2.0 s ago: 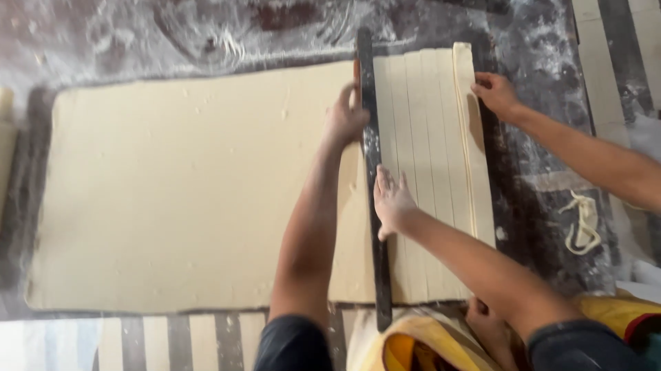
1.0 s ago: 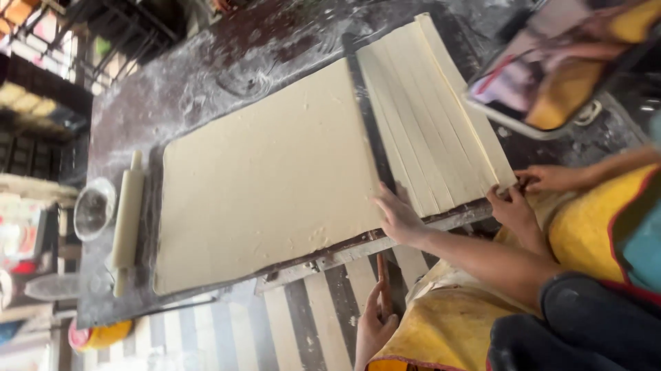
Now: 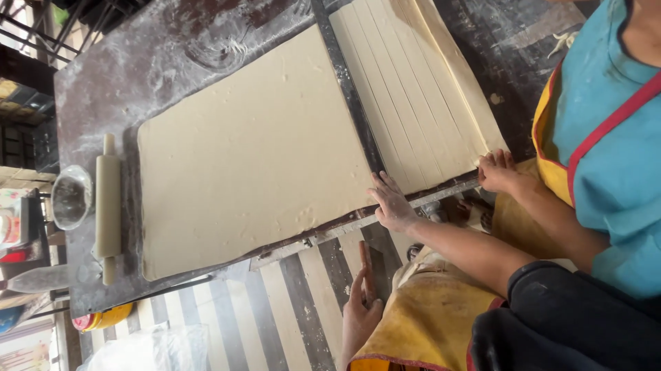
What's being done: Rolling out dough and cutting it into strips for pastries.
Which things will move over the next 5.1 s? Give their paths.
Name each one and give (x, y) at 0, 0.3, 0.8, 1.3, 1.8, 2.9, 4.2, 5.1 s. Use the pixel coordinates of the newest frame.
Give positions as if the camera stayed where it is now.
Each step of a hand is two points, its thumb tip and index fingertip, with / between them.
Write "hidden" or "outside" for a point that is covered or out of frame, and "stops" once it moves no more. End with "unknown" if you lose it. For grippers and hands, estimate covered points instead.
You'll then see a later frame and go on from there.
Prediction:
long black straightedge: (350, 95) (348, 95) (350, 104) (361, 98) (358, 119) (328, 111) (343, 111) (341, 116)
wooden-handled dough scraper: (372, 273) (371, 267) (325, 152) (317, 15) (387, 262) (354, 277) (307, 80) (363, 277)
left hand: (375, 303)/(362, 269) (373, 295)/(360, 263) (328, 172)/(311, 146) (327, 30)/(311, 9) (389, 287)/(379, 257) (359, 306)/(345, 274) (313, 97)/(298, 74) (371, 307)/(359, 278)
right hand: (380, 206)/(369, 189) (381, 206)/(370, 186) (374, 159)/(355, 114) (384, 154)/(364, 105) (381, 170)/(361, 124) (361, 216)/(350, 209) (365, 169)/(348, 120) (368, 180)/(351, 134)

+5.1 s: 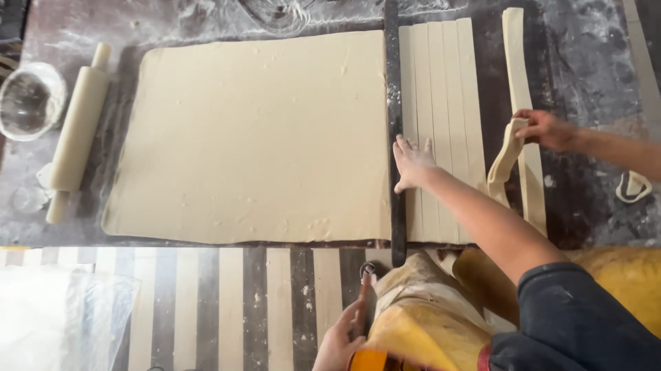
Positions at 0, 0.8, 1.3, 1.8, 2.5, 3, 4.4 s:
long black straightedge: (395, 122) (365, 119) (370, 117) (366, 115) (386, 130) (384, 128) (354, 131)
wooden-handled dough scraper: (367, 304) (336, 304) (329, 301) (329, 291) (364, 38) (377, 155) (317, 309)
left hand: (368, 339)/(362, 303) (335, 334)/(326, 295) (326, 333)/(320, 292) (321, 322)/(317, 280) (364, 61)/(359, 24) (380, 181)/(372, 152) (318, 336)/(309, 301)
right hand: (398, 199)/(396, 145) (360, 231)/(350, 217) (361, 237)/(351, 224) (363, 240)/(358, 216) (391, 198)/(386, 141) (386, 204)/(381, 146) (345, 248)/(335, 241)

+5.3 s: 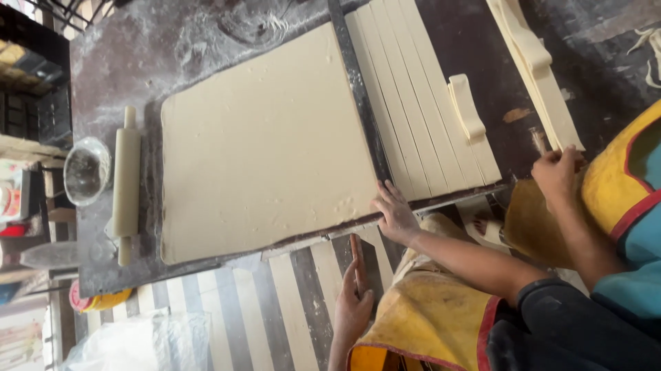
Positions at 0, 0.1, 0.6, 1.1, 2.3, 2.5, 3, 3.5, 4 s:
long black straightedge: (360, 98) (361, 96) (377, 107) (382, 102) (344, 106) (345, 110) (346, 108) (349, 107) (358, 118)
wooden-handled dough scraper: (364, 266) (361, 260) (347, 125) (346, 11) (361, 271) (358, 273) (347, 281) (349, 259) (323, 65)
left hand: (366, 291)/(352, 259) (364, 290)/(349, 258) (347, 146)/(332, 118) (355, 35)/(343, 12) (363, 299)/(350, 267) (361, 302)/(347, 267) (352, 311)/(339, 275) (348, 291)/(337, 257) (329, 90)/(316, 61)
right hand: (384, 213)/(373, 201) (384, 214)/(374, 197) (390, 162)/(374, 114) (397, 157)/(381, 106) (365, 195)/(352, 183) (368, 211)/(355, 201) (366, 217)/(357, 210) (373, 216)/(364, 199) (376, 179)/(362, 126)

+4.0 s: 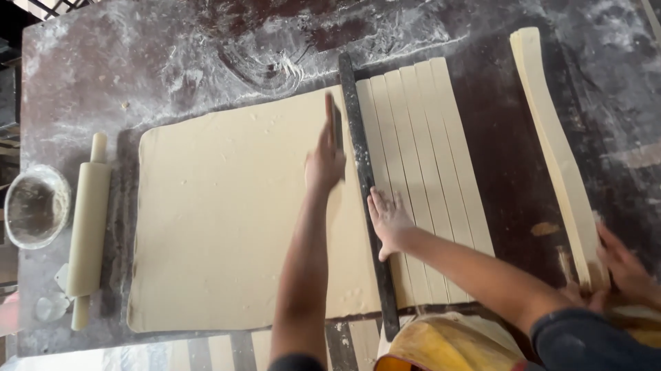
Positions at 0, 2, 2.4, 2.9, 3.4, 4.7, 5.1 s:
long black straightedge: (368, 188) (368, 182) (351, 193) (355, 201) (349, 184) (368, 199) (370, 217)
wooden-handled dough scraper: (334, 126) (369, 360) outside outside outside (374, 355) outside
left hand: (337, 156)/(326, 120) outside/(357, 359) outside outside outside outside/(373, 352) outside
right hand: (384, 264)/(371, 197) (386, 297)/(373, 283) (366, 310)/(352, 298) (366, 321)/(353, 310) (367, 315)/(358, 290) (385, 272)/(373, 207) (383, 334)/(372, 302)

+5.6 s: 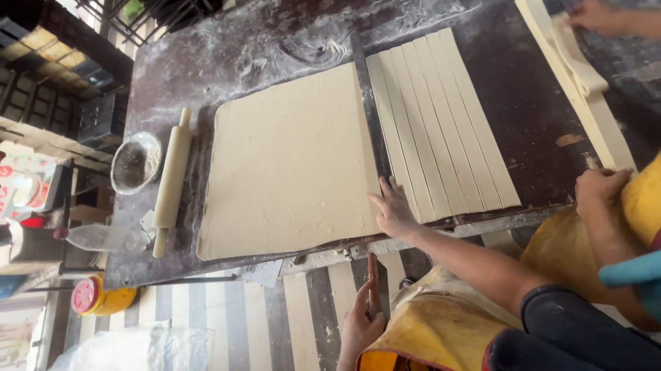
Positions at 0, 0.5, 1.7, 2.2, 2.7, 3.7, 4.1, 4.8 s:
long black straightedge: (372, 113) (376, 120) (391, 125) (379, 117) (379, 122) (369, 121) (365, 117) (381, 134)
wooden-handled dough scraper: (377, 284) (366, 285) (363, 53) (393, 203) (373, 270) (353, 274) (353, 264) (353, 80)
left hand: (376, 313)/(366, 279) (369, 317)/(359, 283) (366, 72)/(357, 49) (398, 222)/(389, 209) (382, 290)/(368, 266) (355, 302)/(345, 271) (352, 292)/(343, 261) (357, 100)/(348, 77)
right hand: (382, 210)/(367, 193) (387, 227)/(375, 212) (401, 187)/(393, 137) (396, 174)/(381, 126) (399, 218)/(390, 200) (379, 225)/(366, 211) (380, 224)/(370, 206) (392, 188)/(383, 141)

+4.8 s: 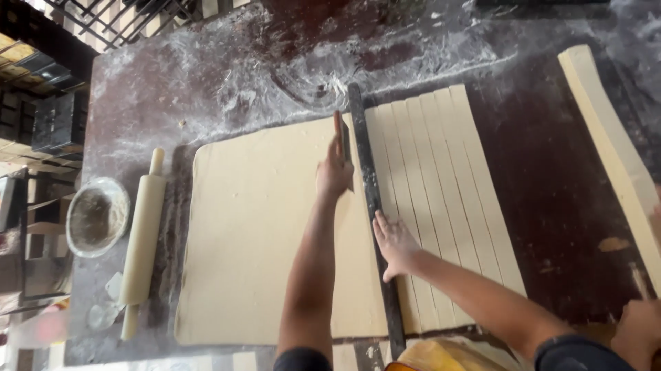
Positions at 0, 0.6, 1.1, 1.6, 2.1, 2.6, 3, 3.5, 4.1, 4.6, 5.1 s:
long black straightedge: (375, 211) (367, 194) (362, 212) (338, 215) (344, 224) (341, 215) (356, 228) (362, 214) (356, 211) (336, 219) (334, 228)
wooden-handled dough scraper: (341, 141) (366, 254) outside outside outside outside (325, 222) (338, 139) outside outside outside
left hand: (347, 167)/(335, 137) (369, 270)/(361, 248) outside outside outside outside (324, 248)/(315, 215) (345, 162)/(334, 137) outside outside outside
right hand: (388, 284)/(377, 220) (386, 272)/(369, 219) (377, 311)/(370, 276) (351, 325)/(337, 310) (356, 349)/(345, 334) (355, 346)/(348, 316) (365, 297)/(359, 235) (374, 288)/(365, 224) (370, 284)/(362, 246) (348, 326)/(334, 302) (345, 353)/(332, 332)

